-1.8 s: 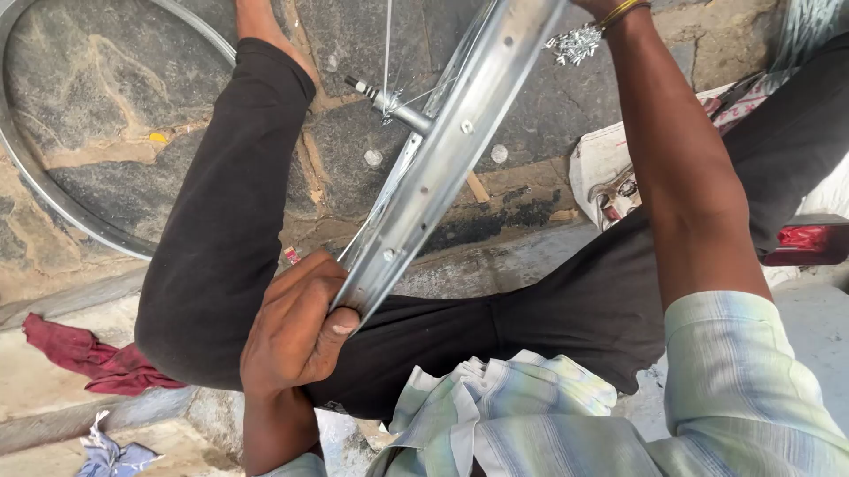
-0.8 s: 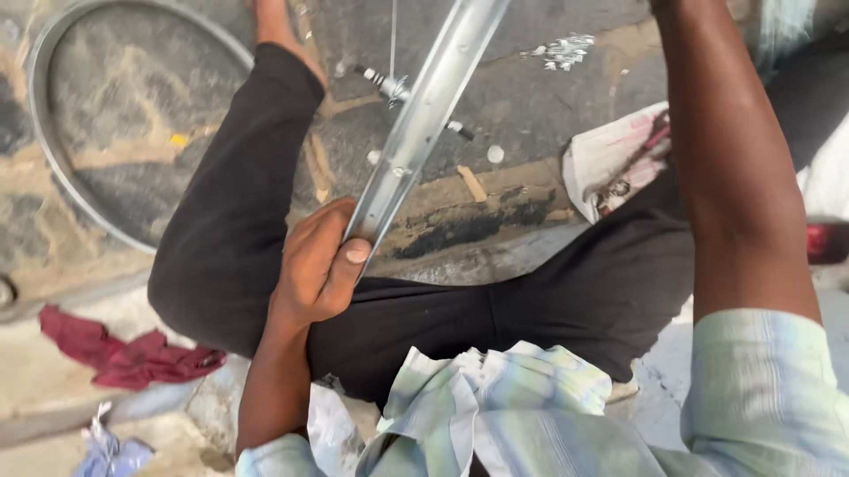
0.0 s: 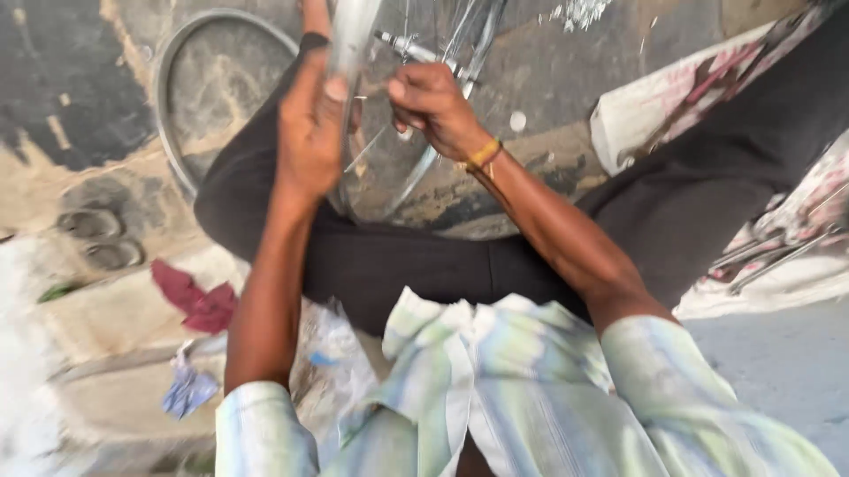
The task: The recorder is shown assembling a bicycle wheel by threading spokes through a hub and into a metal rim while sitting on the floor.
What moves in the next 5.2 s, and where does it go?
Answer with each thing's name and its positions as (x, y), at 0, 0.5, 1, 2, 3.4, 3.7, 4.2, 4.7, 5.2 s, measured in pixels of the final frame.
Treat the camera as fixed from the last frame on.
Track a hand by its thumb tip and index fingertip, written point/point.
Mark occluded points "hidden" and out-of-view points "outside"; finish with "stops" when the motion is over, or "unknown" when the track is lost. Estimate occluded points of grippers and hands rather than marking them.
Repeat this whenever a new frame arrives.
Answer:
silver bicycle wheel with hub and spokes: (414, 64) (440, 69) (444, 65) (459, 92) (442, 38) (456, 55) (442, 78) (439, 29) (459, 48)
left hand: (334, 80)/(351, 61) (323, 84)/(323, 107) (327, 76)/(331, 100) (393, 18)/(409, 58) (347, 80)/(371, 118) (367, 158)/(376, 176) (347, 147)/(371, 169) (362, 94)/(385, 124) (360, 93)/(369, 74)
right hand: (383, 103)/(391, 119) (374, 96)/(388, 121) (376, 89)/(389, 117) (523, 86)/(514, 99) (533, 62)/(544, 54) (524, 52)/(532, 48) (552, 9)/(554, 14) (429, 101)/(427, 91) (406, 78)/(407, 101)

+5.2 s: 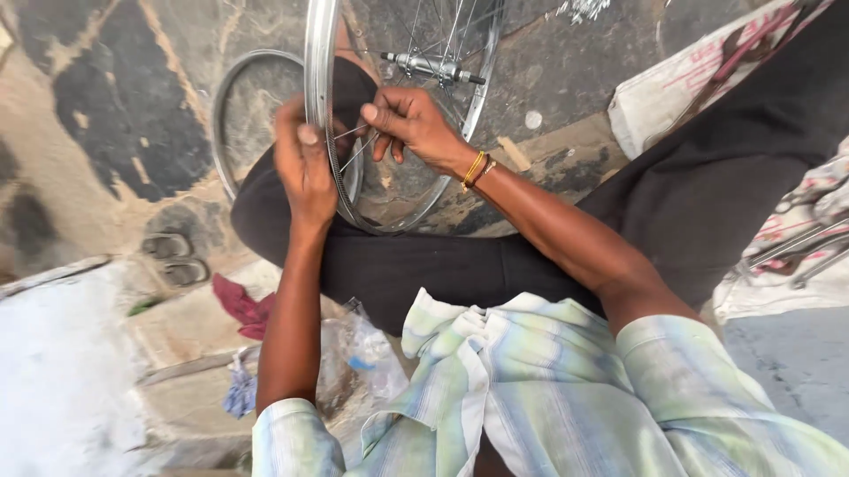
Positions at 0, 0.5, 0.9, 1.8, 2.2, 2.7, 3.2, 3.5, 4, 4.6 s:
silver bicycle wheel with hub and spokes: (409, 73) (427, 62) (429, 61) (431, 55) (434, 60) (435, 60) (439, 60) (436, 51) (447, 53) outside
left hand: (311, 131)/(327, 112) (331, 148)/(331, 133) (333, 150)/(329, 128) (330, 152)/(329, 134) (328, 153)/(328, 139) (329, 153)/(325, 140) (333, 155)/(330, 139) (342, 150)/(336, 134) (343, 145)/(341, 130) (367, 138)/(322, 87)
right hand: (370, 108)/(379, 128) (371, 105)/(379, 127) (375, 103)/(381, 127) (371, 106)/(379, 128) (371, 109)/(379, 132) (370, 108)/(377, 131) (372, 108)/(381, 130) (375, 105)/(378, 128) (385, 104)/(391, 129) outside

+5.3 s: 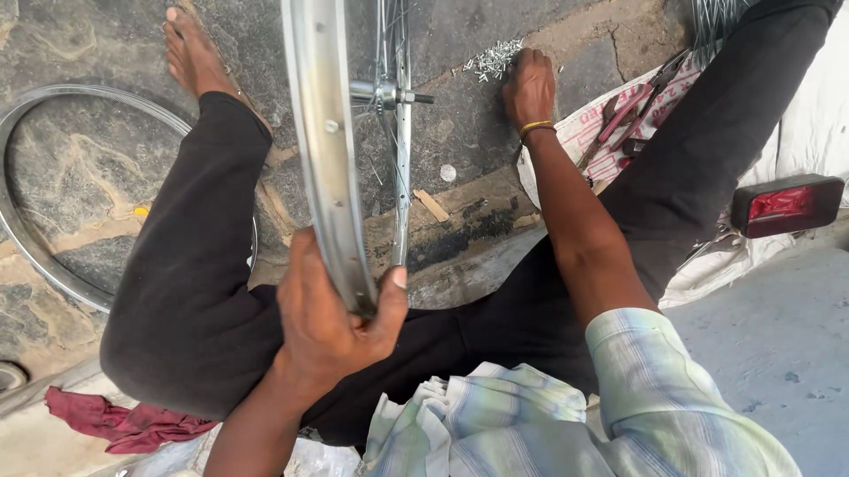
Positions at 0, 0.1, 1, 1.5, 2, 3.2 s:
silver bicycle wheel with hub and spokes: (352, 113) (347, 123) (343, 252) (334, 230) (390, 157) (393, 135)
left hand: (399, 274)/(333, 229) (406, 286)/(339, 241) (445, 306)/(394, 274) (368, 313)/(361, 277) (304, 333)/(303, 306) (301, 321)/(306, 292)
right hand: (513, 69)/(516, 62) (513, 69)/(517, 59) (400, 331)/(381, 308) (471, 216)/(496, 193) (450, 65)/(453, 49) (461, 1)/outside

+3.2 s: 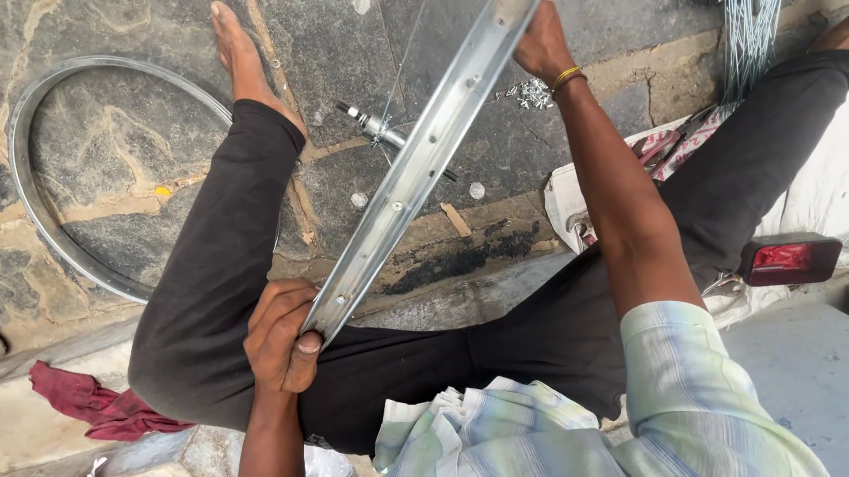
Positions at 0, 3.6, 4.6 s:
silver bicycle wheel with hub and spokes: (418, 152) (368, 250) (395, 214)
left hand: (319, 340)/(320, 306) (342, 338)/(338, 327) (240, 305)/(250, 301)

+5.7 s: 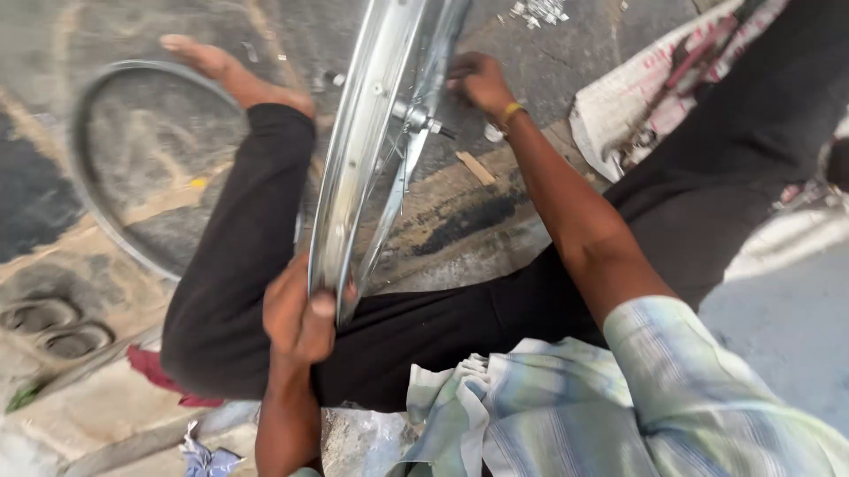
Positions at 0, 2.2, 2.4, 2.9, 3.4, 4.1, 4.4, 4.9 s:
silver bicycle wheel with hub and spokes: (387, 126) (373, 92) (379, 113) (426, 137) (419, 127) (431, 125) (430, 134) (426, 150)
left hand: (322, 293)/(340, 265) (321, 242)/(345, 226) (330, 245)/(351, 238) (301, 237)/(295, 206) (251, 233)/(279, 230) (293, 235)/(297, 232) (249, 240)/(265, 201) (335, 236)/(308, 159)

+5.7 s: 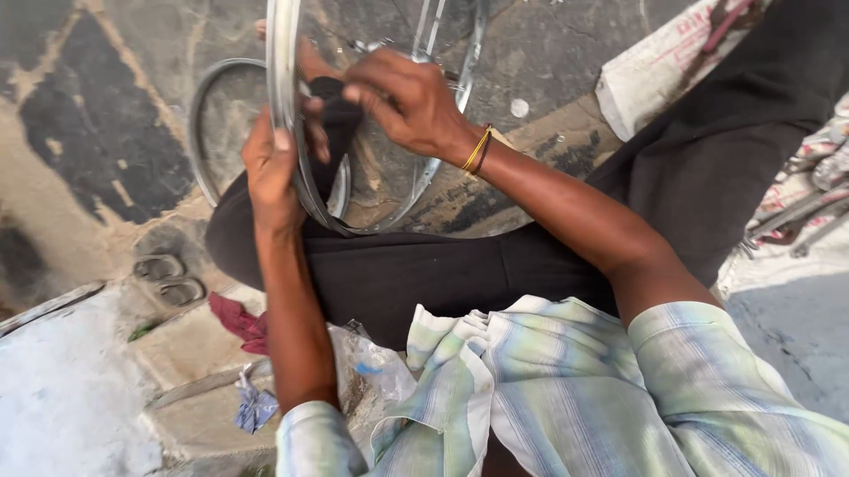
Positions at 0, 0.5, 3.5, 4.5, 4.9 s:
silver bicycle wheel with hub and spokes: (378, 66) (356, 26) (302, 80) (343, 66) (349, 59)
left hand: (248, 110)/(281, 79) (278, 69)/(317, 90) (275, 115)/(308, 135) (249, 147)/(250, 127) (242, 144)/(239, 130)
right hand: (360, 87)/(363, 77) (487, 84)/(494, 77) (361, 72)/(363, 60) (287, 100)/(314, 128) (278, 101)/(301, 127)

